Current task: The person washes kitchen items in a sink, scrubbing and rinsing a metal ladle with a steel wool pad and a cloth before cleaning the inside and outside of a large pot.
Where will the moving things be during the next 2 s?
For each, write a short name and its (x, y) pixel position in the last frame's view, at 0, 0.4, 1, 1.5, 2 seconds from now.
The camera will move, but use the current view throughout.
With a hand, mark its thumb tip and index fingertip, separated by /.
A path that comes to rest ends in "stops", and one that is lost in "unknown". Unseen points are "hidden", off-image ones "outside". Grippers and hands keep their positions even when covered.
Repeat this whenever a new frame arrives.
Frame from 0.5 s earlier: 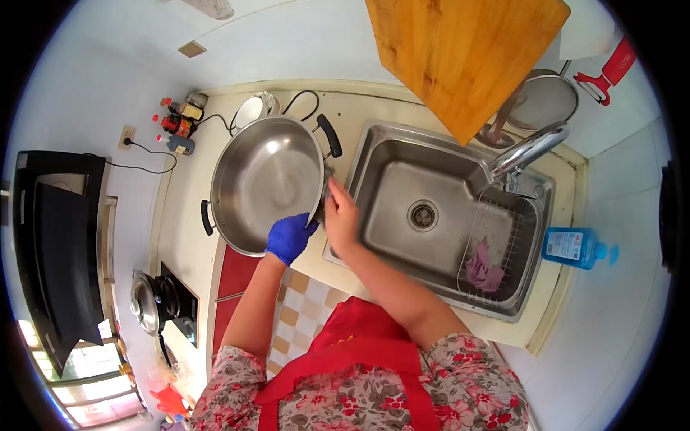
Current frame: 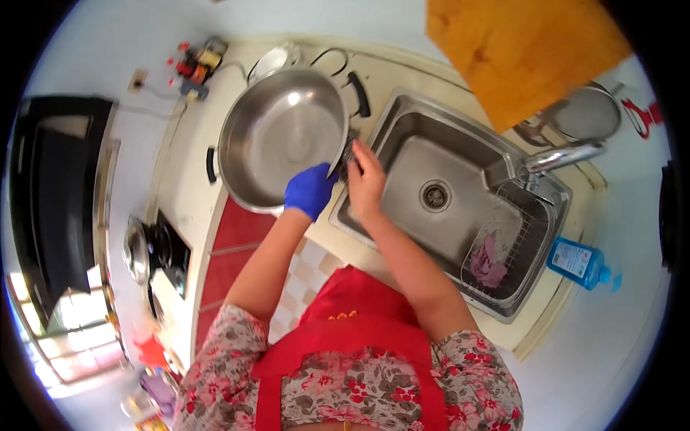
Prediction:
large steel pot with black handles: (285, 140) (282, 137) (283, 125) stops
gray scrubbing pad: (349, 148) (354, 128) (314, 139) (333, 105) (324, 124)
left hand: (335, 175)/(327, 175) (331, 176)/(327, 174) (305, 155)/(304, 160) (306, 160)/(303, 163) (312, 163)/(307, 165)
right hand: (353, 163)/(356, 142) (354, 140)/(356, 124) (326, 157)/(320, 135) (343, 118)/(341, 100) (333, 138)/(328, 121)

